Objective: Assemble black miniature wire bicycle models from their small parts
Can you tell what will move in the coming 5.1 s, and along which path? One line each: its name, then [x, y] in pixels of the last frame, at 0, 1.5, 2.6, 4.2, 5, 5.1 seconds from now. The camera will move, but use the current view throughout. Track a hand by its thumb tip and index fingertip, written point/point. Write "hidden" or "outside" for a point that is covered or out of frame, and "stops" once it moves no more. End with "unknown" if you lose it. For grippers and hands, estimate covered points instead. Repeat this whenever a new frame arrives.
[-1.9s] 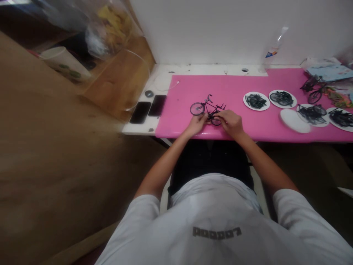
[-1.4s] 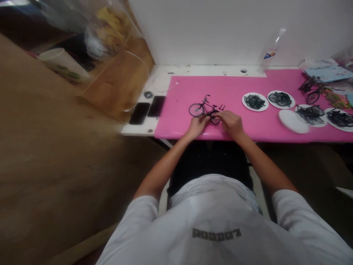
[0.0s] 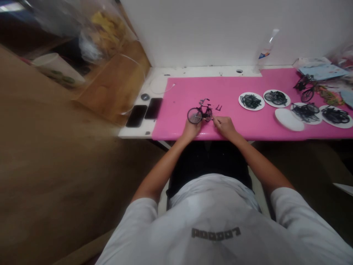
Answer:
black miniature bicycle model: [201, 113] [196, 108] [195, 107] hidden [191, 108] [191, 108]
small thin screwdriver: [217, 121] [223, 116] [222, 114] stops
left hand: [204, 117]/[204, 118] [200, 112]/[199, 114] [200, 110]/[200, 116] unknown
right hand: [212, 116]/[214, 127] [223, 115]/[224, 117] [221, 114]/[224, 117] [217, 116]/[217, 117] stops

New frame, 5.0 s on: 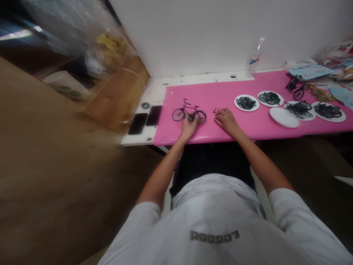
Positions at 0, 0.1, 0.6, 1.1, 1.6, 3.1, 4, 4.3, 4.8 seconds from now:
black miniature bicycle model: [189, 113] [189, 113] [185, 113] [183, 113] [184, 113] [175, 109] [174, 109] [174, 109] [171, 107]
left hand: [198, 115]/[195, 115] [198, 115]/[195, 115] [192, 110]/[190, 113] [190, 110]/[189, 112] [192, 111]/[189, 113] [184, 110]/[180, 110] [177, 112]/[175, 110] [176, 112]/[175, 110] [172, 110]/[172, 108]
right hand: [214, 119]/[214, 121] [215, 119]/[214, 120] [217, 117]/[214, 117] [217, 117]/[216, 118] [216, 119]/[212, 118] [219, 120]/[214, 120] [219, 119]/[215, 119] [220, 118]/[216, 115] [221, 118]/[217, 111]

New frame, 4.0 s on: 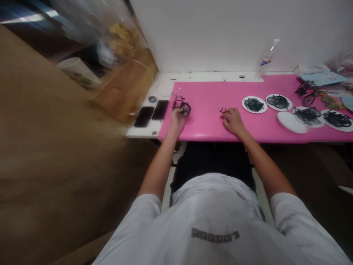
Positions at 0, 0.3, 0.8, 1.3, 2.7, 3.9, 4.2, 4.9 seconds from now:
black miniature bicycle model: [181, 105] [181, 105] [178, 103] [183, 104] hidden [190, 102] [190, 99] [204, 107]
right hand: [224, 120]/[220, 118] [226, 118]/[222, 115] [227, 118]/[223, 111] [224, 119]/[221, 109] [226, 118]/[222, 116] [226, 118]/[222, 116] [226, 117]/[222, 115] [215, 116]/[216, 111]

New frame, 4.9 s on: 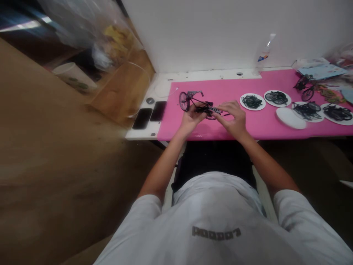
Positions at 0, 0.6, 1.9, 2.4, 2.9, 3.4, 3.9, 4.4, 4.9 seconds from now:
black miniature bicycle model: [201, 106] [205, 100] [208, 102] [207, 99] [206, 103] [209, 98] [201, 108] [178, 101] [179, 105]
left hand: [206, 115]/[204, 104] [196, 103]/[197, 100] [200, 106]/[191, 96] [200, 103]/[196, 101] [198, 103]/[198, 103] [205, 109]/[206, 105] [211, 114]/[208, 111] [188, 105]/[184, 105] [191, 107]/[186, 108]
right hand: [212, 114]/[213, 109] [222, 103]/[221, 99] [223, 104]/[225, 98] [226, 100]/[227, 99] [223, 105]/[224, 104] [226, 103]/[226, 104] [218, 109]/[217, 106] [220, 114]/[217, 113] [209, 123]/[207, 116]

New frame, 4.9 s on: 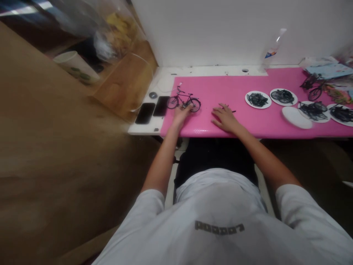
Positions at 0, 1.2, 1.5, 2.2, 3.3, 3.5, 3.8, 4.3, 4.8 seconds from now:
black miniature bicycle model: [184, 101] [188, 102] [189, 104] [190, 104] [198, 100] stops
left hand: [195, 104]/[190, 104] [198, 107]/[194, 106] [199, 108]/[196, 107] [200, 110]/[197, 108] [214, 105]/[208, 100] [215, 106]/[209, 100] stops
right hand: [213, 120]/[211, 114] [215, 109]/[214, 109] [215, 109]/[215, 109] [218, 110]/[217, 111] [219, 103]/[220, 108] stops

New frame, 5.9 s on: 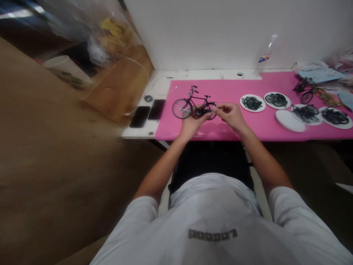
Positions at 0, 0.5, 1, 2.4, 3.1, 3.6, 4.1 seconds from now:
right hand: [210, 109]/[214, 112] [210, 109]/[214, 112] [211, 110]/[215, 112] [211, 107]/[215, 112] [211, 107]/[215, 110] [212, 107]/[219, 100] [216, 105]/[215, 103]

